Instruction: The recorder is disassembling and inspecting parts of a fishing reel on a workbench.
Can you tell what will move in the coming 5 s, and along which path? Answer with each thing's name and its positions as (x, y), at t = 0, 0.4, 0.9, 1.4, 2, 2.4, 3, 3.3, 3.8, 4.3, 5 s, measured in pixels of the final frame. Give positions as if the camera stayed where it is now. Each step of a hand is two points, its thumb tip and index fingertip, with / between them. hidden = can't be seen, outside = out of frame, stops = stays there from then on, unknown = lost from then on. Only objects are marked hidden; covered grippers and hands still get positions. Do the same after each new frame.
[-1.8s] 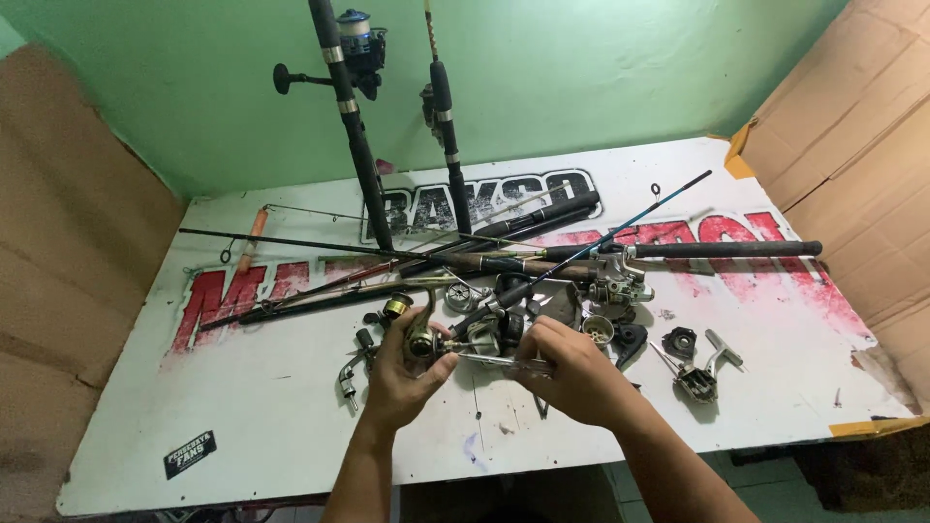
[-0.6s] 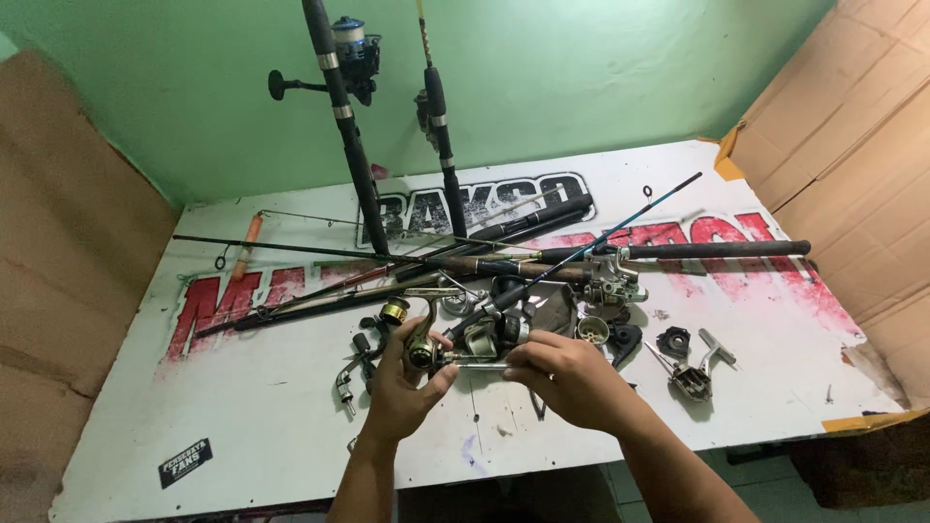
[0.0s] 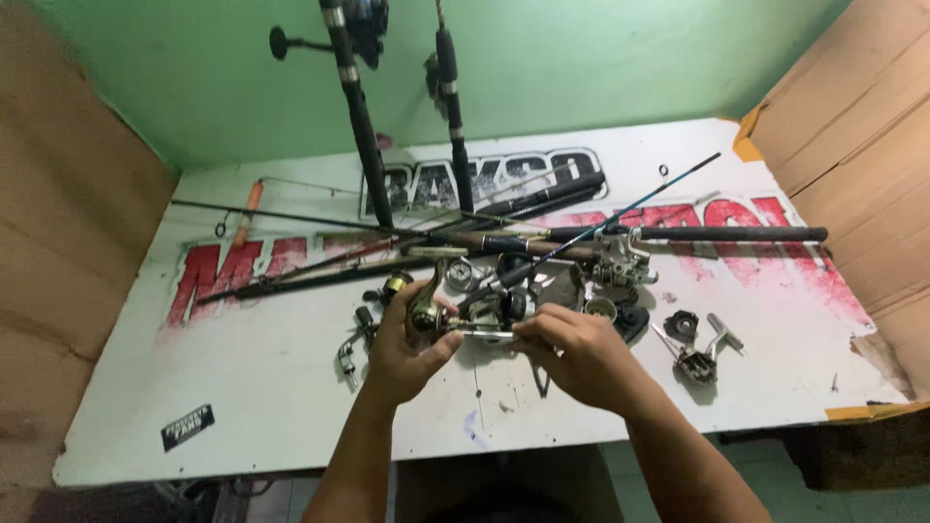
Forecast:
gold spinning reel body: (426, 312) (424, 310) (407, 297) (421, 328) (441, 354) (425, 348) (424, 359) (420, 359) (423, 361) (417, 361) (403, 357)
slim metal hand tool: (496, 336) (490, 330) (508, 304) (552, 299) (552, 310) (552, 318) stops
left hand: (461, 338)/(433, 284) (460, 333)/(427, 272) (416, 311)/(405, 268) (422, 332)/(417, 297) (432, 349)/(438, 321) (416, 354)/(436, 317) (394, 353)/(442, 323) (388, 350)/(442, 321) (391, 353)/(443, 323) (386, 353)/(438, 323) (379, 363)/(396, 318)
right hand: (517, 346)/(520, 338) (517, 341)/(514, 335) (531, 330)/(524, 305) (561, 324)/(565, 308) (515, 329)/(512, 310) (545, 314)/(541, 297) (583, 313)/(584, 303) (594, 313)/(592, 303) (603, 311)/(598, 302) (598, 392)/(599, 374) (511, 351)/(508, 306)

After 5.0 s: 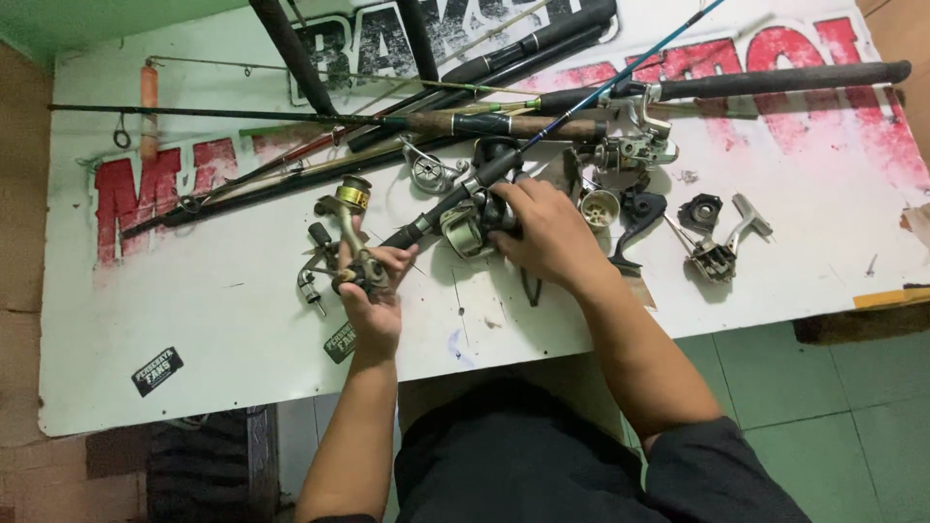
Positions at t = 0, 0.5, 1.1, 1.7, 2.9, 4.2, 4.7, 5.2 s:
gold spinning reel body: (366, 269) (370, 260) (378, 264) (386, 262) (379, 248) (447, 254) (448, 251) (449, 258)
gray cloth piece: (551, 220) (551, 220) (569, 169) (538, 241) (536, 218) (530, 194) stops
left hand: (333, 286)/(352, 217) (343, 279)/(358, 214) (364, 285)/(376, 216) (370, 286)/(384, 212) (376, 263)/(376, 194) (435, 239)/(467, 209) (414, 220)/(456, 210) (418, 222)/(453, 231)
right hand: (501, 243)/(494, 188) (477, 245)/(479, 195) (524, 202)/(540, 174) (536, 187)/(528, 168) (550, 161)/(553, 158) (466, 246)/(448, 232) (472, 245)/(449, 226) (475, 232)/(458, 217)

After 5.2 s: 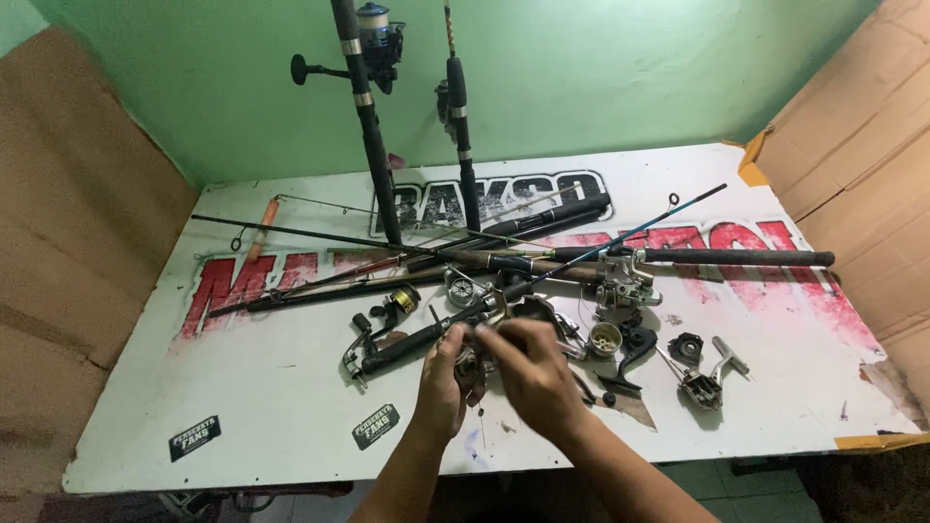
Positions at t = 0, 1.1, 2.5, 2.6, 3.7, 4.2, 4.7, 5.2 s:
left hand: (452, 331)/(476, 343) (451, 339)/(478, 336) (456, 334)/(488, 334) (457, 335)/(488, 329) (455, 338)/(489, 327) (448, 335)/(481, 327) stops
right hand: (492, 347)/(481, 332) (493, 358)/(477, 335) (496, 351)/(481, 329) (503, 340)/(494, 314) (497, 341)/(489, 323) (513, 342)/(499, 312) (500, 339)/(495, 317) (492, 349)/(484, 324)

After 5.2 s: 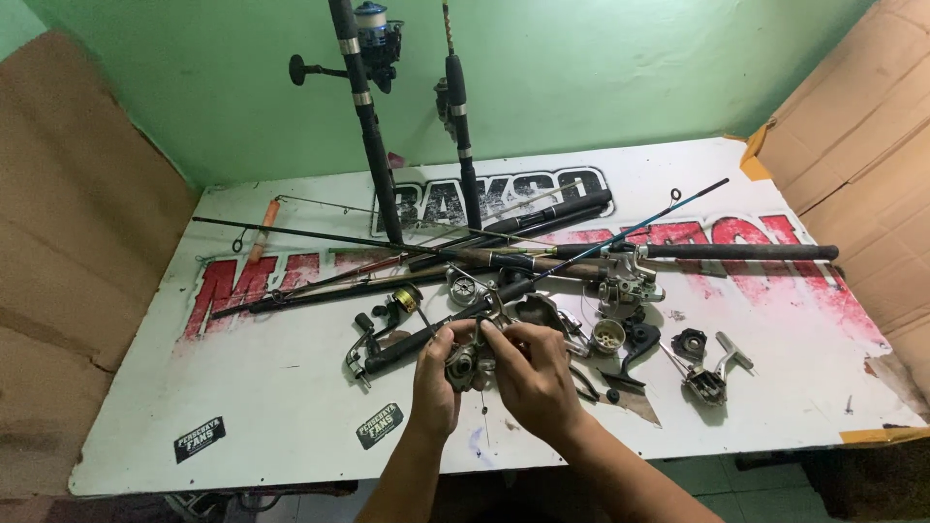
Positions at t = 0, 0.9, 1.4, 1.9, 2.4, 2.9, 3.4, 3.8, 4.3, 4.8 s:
gold spinning reel body: (465, 362) (465, 359) (462, 354) (465, 349) (477, 340) (473, 334) stops
left hand: (441, 334)/(477, 325) (441, 334)/(478, 323) (439, 327)/(475, 316) (434, 322)/(475, 310) (467, 338)/(478, 296) (478, 350)/(477, 313) (471, 347)/(478, 315) (471, 348)/(481, 315) (468, 348)/(481, 314) (464, 340)/(478, 305)
right hand: (493, 349)/(485, 324) (485, 360)/(471, 335) (490, 367)/(473, 339) (480, 381)/(471, 339) (490, 369)/(487, 330) (499, 367)/(494, 329) (503, 366)/(494, 325) (506, 366)/(497, 323) (505, 365)/(496, 320) (498, 370)/(488, 332)

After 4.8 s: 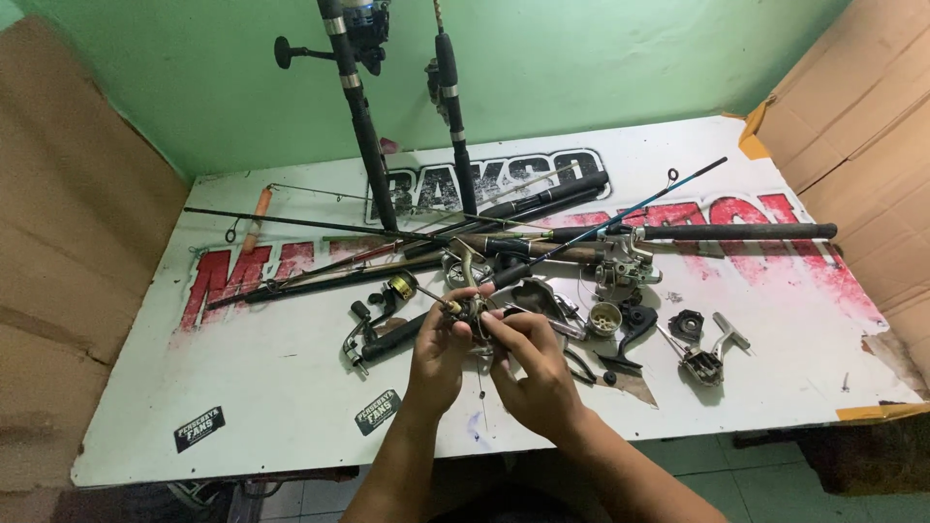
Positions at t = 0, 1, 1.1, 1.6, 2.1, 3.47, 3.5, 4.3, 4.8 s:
left hand: (460, 325)/(474, 290) (446, 324)/(469, 293) (449, 328)/(471, 293) (468, 341)/(481, 298) (484, 339)/(477, 295) (475, 339)/(477, 292) (473, 338)/(477, 292) (471, 339)/(474, 295) (478, 345)/(474, 296)
right hand: (496, 355)/(485, 317) (501, 347)/(492, 317) (508, 332)/(493, 306) (505, 341)/(490, 301) (506, 340)/(487, 300) (501, 349)/(490, 306) (499, 353)/(490, 309) stops

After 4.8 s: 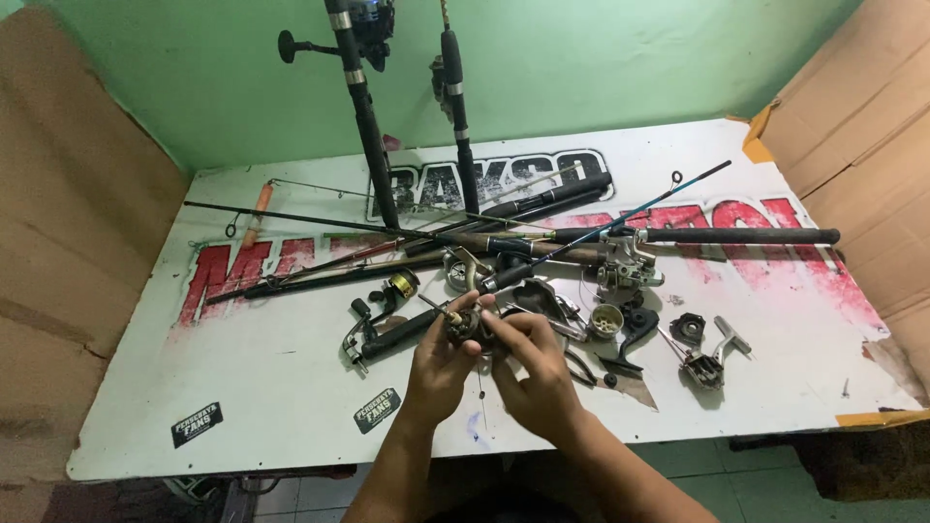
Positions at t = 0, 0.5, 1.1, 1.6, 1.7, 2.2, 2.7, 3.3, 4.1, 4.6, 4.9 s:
left hand: (479, 346)/(475, 296) (481, 343)/(477, 295) (464, 329)/(462, 281) (486, 354)/(487, 309) (487, 355)/(488, 310) (484, 357)/(483, 303) (477, 354)/(476, 301) (481, 345)/(469, 291) (478, 338)/(463, 302) stops
right hand: (495, 355)/(486, 316) (500, 347)/(490, 311) (517, 327)/(504, 294) (517, 342)/(495, 308) (513, 338)/(491, 309) (510, 347)/(492, 311) (508, 351)/(487, 316) (511, 343)/(501, 304) (511, 338)/(504, 303) (510, 334)/(503, 302) (514, 326)/(494, 303)

